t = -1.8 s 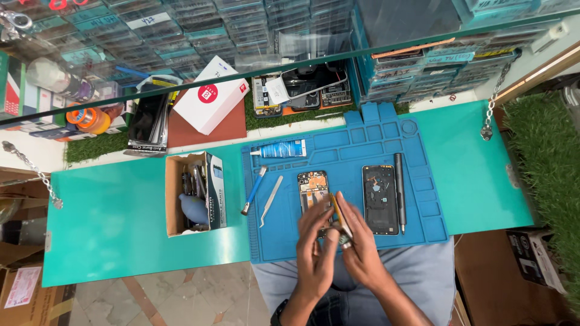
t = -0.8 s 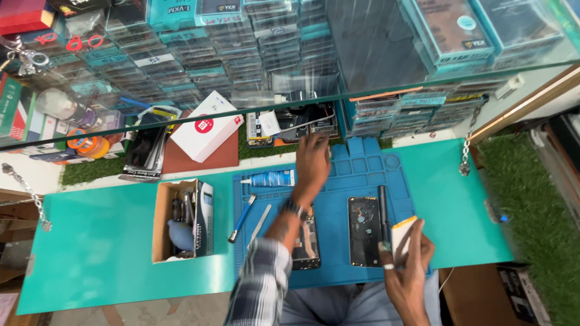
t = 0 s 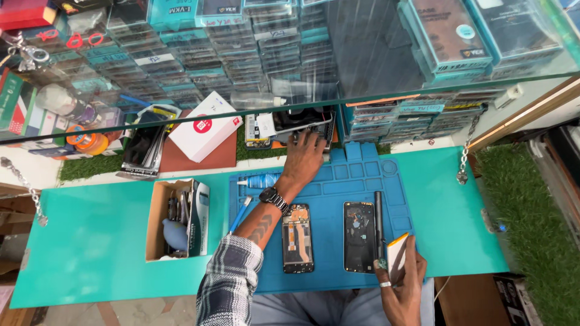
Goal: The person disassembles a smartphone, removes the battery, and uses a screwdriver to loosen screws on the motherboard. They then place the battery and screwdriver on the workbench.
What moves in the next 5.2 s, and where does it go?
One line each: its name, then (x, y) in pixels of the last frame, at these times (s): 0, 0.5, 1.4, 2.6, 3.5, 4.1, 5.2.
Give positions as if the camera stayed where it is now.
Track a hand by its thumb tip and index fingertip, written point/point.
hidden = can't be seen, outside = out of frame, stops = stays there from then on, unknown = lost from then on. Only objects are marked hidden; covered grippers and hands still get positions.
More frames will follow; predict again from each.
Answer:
white phone battery with yellow edges: (397, 255) (355, 261) (247, 222) (262, 206) (277, 238) (313, 242) (300, 256)
black battery tester circuit board: (316, 132) (312, 202) (297, 241) (299, 245) (285, 260) (292, 259) (300, 272)
left hand: (326, 152)/(325, 135) (280, 229)/(280, 222) (230, 237)/(218, 210) (239, 211)/(240, 209) (252, 238)/(248, 235) (289, 245)/(282, 244) (275, 258)/(270, 254)
right hand: (377, 265)/(414, 234) (338, 280)/(367, 243) (243, 239)/(246, 216) (261, 226)/(257, 202) (349, 291)/(351, 283) (335, 264)/(339, 242) (364, 278)/(383, 258)

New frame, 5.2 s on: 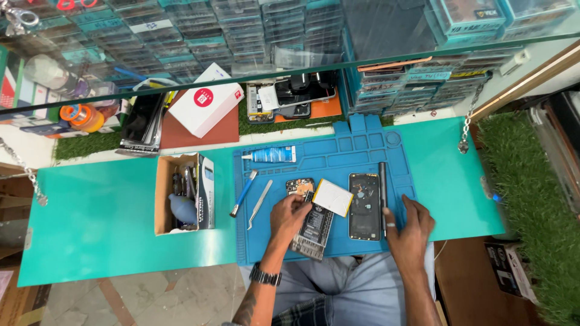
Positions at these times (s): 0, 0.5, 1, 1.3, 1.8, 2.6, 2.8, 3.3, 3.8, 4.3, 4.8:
white phone battery with yellow edges: (333, 197) (304, 196) (274, 209) (263, 211) (252, 191) (247, 186) (249, 185) (247, 187) (246, 192) (223, 201) (209, 223)
black battery tester circuit board: (314, 231) (294, 237) (268, 252) (257, 250) (247, 227) (240, 219) (241, 220) (240, 221) (239, 227) (222, 243) (211, 263)
black phone back cover: (364, 206) (364, 206) (364, 206) (364, 206) (334, 211) (338, 205) (339, 205) (339, 206) (343, 208) (343, 207) (339, 198)
dark grey pen-style screwdriver: (383, 199) (383, 199) (354, 198) (356, 191) (292, 171) stops
left hand: (312, 200)/(306, 198) (279, 213)/(278, 208) (250, 230)/(249, 223) (239, 228)/(238, 222) (232, 204)/(230, 200) (226, 198)/(226, 195) (229, 197)/(228, 194) (226, 199)/(226, 195) (224, 204)/(225, 200) (202, 220)/(204, 213) (189, 246)/(191, 239)
right hand: (387, 210)/(404, 194) (382, 200)/(388, 190) (349, 202)/(358, 188) (349, 196)/(356, 181) (304, 196)/(302, 191) (299, 184)/(298, 180) (294, 189)/(293, 185) (299, 195)/(297, 190) (300, 203)/(301, 198) (333, 210)/(339, 213) (325, 219)/(325, 214)

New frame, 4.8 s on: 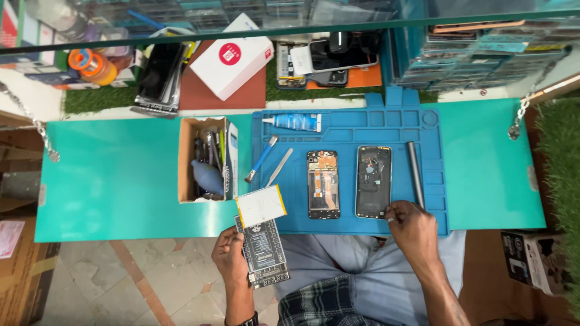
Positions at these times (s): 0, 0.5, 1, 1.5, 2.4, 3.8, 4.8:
white phone battery with yellow edges: (260, 206) (241, 220) (248, 218) (296, 221) (337, 217) (470, 162) (474, 167)
black battery tester circuit board: (264, 251) (244, 266) (248, 265) (292, 267) (332, 261) (471, 202) (473, 207)
black phone back cover: (373, 182) (298, 203) (288, 183) stops
dark grey pen-style screwdriver: (416, 179) (416, 179) (348, 184) (358, 175) (416, 161) outside (566, 188)
left hand: (239, 230)/(240, 223) (220, 249)/(220, 240) (224, 243)/(225, 234) (271, 241)/(272, 232) (312, 234)/(313, 227) (454, 180)/(448, 179) (455, 186)/(451, 181)
right hand: (391, 213)/(391, 208) (312, 232)/(316, 230) (327, 202)/(336, 190) (347, 188)/(355, 163) (393, 159)/(391, 144) (545, 184)/(546, 180) (550, 207)/(568, 193)

